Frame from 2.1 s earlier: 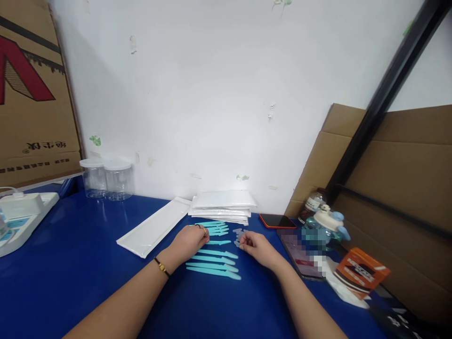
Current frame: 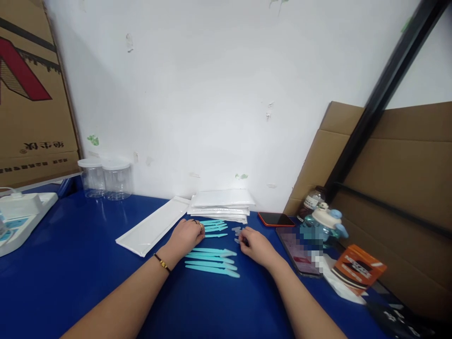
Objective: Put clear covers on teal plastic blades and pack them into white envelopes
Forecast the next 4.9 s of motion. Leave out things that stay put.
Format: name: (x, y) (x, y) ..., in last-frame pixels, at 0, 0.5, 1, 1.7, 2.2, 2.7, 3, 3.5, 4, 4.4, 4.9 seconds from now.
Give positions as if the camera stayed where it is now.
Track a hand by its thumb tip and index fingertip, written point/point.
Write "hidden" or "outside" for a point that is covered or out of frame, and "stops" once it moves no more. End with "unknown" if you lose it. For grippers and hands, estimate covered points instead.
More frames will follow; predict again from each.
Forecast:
teal plastic blade: (215, 235) (217, 240) (217, 240) (219, 242) (215, 246) stops
teal plastic blade: hidden hidden hidden hidden hidden hidden hidden (217, 222) (220, 228) stops
left hand: (204, 234)/(201, 238) (206, 235)/(203, 240) (205, 235)/(202, 241) (209, 236)/(206, 243) (205, 235)/(208, 232) (203, 234)/(207, 230) (201, 233)/(202, 235) (203, 225)/(204, 229) (208, 224)/(206, 238) (208, 226)/(203, 236) (209, 228)/(205, 237)
right hand: (244, 242)/(241, 243) (238, 241)/(235, 244) (237, 242)/(234, 244) (234, 245)/(231, 246) (248, 235)/(244, 233) (245, 241)/(242, 242) (244, 237)/(242, 239) (243, 236)/(242, 237) (243, 234)/(243, 236) (240, 234)/(240, 237) (238, 238)/(237, 240)

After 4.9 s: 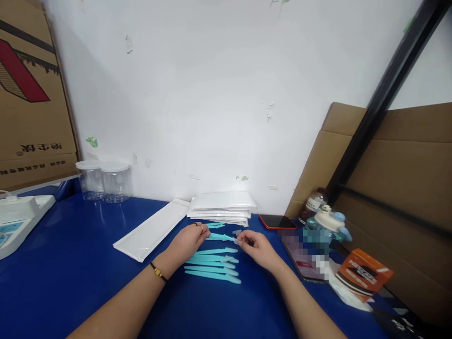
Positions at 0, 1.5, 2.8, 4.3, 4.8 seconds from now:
teal plastic blade: (220, 238) (222, 241) (216, 250) hidden hidden
teal plastic blade: (221, 235) (222, 238) (218, 240) (216, 244) (216, 244)
teal plastic blade: hidden hidden (212, 226) (212, 236) (218, 237)

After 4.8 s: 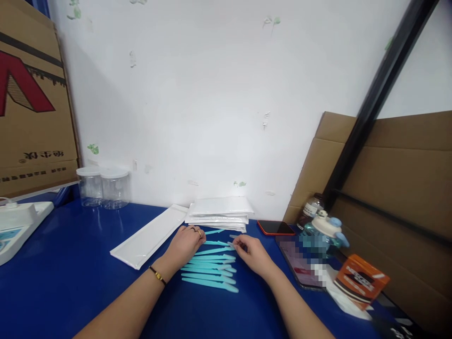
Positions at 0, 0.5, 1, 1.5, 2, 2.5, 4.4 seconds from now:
teal plastic blade: (213, 232) (213, 232) (210, 235) (214, 242) (215, 244) (216, 246) hidden
clear blade cover: hidden (235, 236) (235, 242) (234, 244) (233, 243) (230, 247) hidden
bunch of capped teal blades: (210, 270) (210, 270) (210, 270) (210, 270) (210, 270) (210, 270) (223, 239)
left hand: (203, 238)/(202, 244) (205, 241)/(208, 237) (199, 240)/(200, 241) (198, 245)/(199, 247) stops
right hand: (237, 245)/(234, 248) (242, 241)/(235, 235) (240, 243)/(238, 244) (241, 245)/(239, 246) (241, 244)/(237, 245) (236, 247)/(231, 248) (218, 235)/(220, 214)

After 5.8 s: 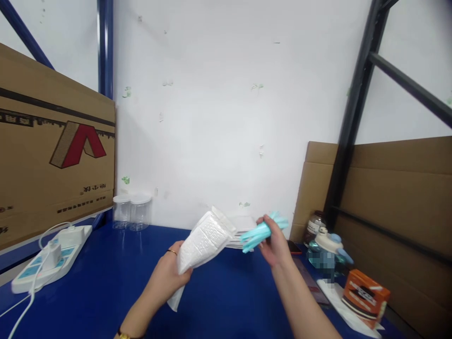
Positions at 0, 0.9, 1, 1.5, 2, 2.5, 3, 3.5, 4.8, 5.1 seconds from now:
white padded envelope: (200, 250) (228, 265) (234, 265) (232, 281) (223, 301) (218, 280) (233, 266) (235, 267) (235, 219) (236, 219)
bunch of capped teal blades: (263, 232) (259, 229) (261, 232) (254, 226) (242, 228) hidden hidden hidden hidden hidden
left hand: (187, 268)/(189, 246) (216, 284)/(212, 267) (220, 283)/(214, 269) (234, 290)/(239, 254) (233, 283)/(251, 267) (225, 268)/(245, 251) (237, 255)/(241, 245) (234, 277)/(242, 260) (223, 223)/(230, 215) (228, 236)/(230, 217)
right hand: (263, 218)/(259, 225) (251, 219)/(248, 228) (256, 217)/(254, 231) (243, 222)/(243, 236) (230, 241)/(227, 237) (240, 227)/(236, 224) (247, 227)/(243, 223) (255, 237)/(252, 234) (259, 260)/(253, 260) (256, 262)/(250, 261)

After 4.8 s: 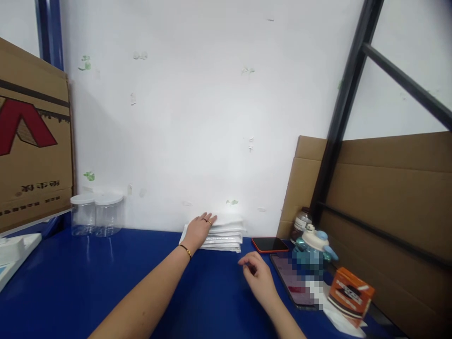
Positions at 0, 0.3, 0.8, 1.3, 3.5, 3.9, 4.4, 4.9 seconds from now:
white padded envelope: hidden hidden hidden hidden (208, 220) (216, 231) (216, 245) (214, 259)
left hand: (208, 225)/(215, 215) (213, 239)/(216, 218) (215, 234)/(213, 215) (194, 227)/(185, 223) (200, 247)/(188, 214) (195, 245)/(203, 212) (208, 244)/(222, 229) (183, 263)/(202, 237)
right hand: (246, 266)/(240, 266) (243, 268)/(236, 269) (247, 262)/(244, 252) (241, 221)/(243, 220) (223, 211)/(226, 205) (236, 228)/(234, 223) (232, 252)/(222, 252) (239, 246)/(233, 256)

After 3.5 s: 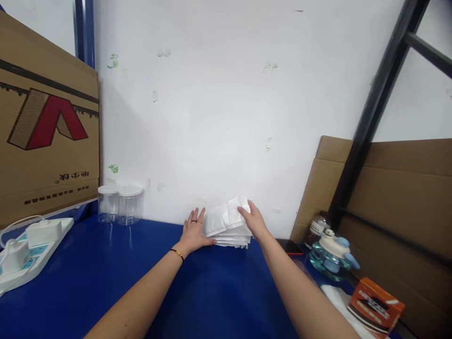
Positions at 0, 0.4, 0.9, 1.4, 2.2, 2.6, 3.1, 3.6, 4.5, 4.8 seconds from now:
white padded envelope: (226, 217) (235, 228) (235, 242) (232, 255) (203, 255) (192, 241) (187, 233) (173, 222) (156, 270) (162, 265)
bunch of teal plastic blades: hidden hidden hidden hidden (232, 285) (231, 296) (230, 296) (237, 286) (238, 290) (238, 290)
left hand: (215, 242)/(204, 209) (213, 240)/(221, 208) (228, 240)/(241, 226) (202, 256)/(219, 233) (185, 243)/(200, 233) (169, 227)/(191, 218) (162, 226)/(185, 212) (141, 224)/(158, 208) (159, 262)/(160, 253) (158, 266)/(155, 240)
right hand: (240, 208)/(242, 202) (255, 227)/(252, 221) (248, 250)/(238, 249) (256, 244)/(249, 254) (244, 267)/(246, 274) (246, 267)/(248, 274) (231, 277)/(234, 266) (209, 267)/(210, 271) (254, 259)/(254, 269) (254, 266)/(251, 270)

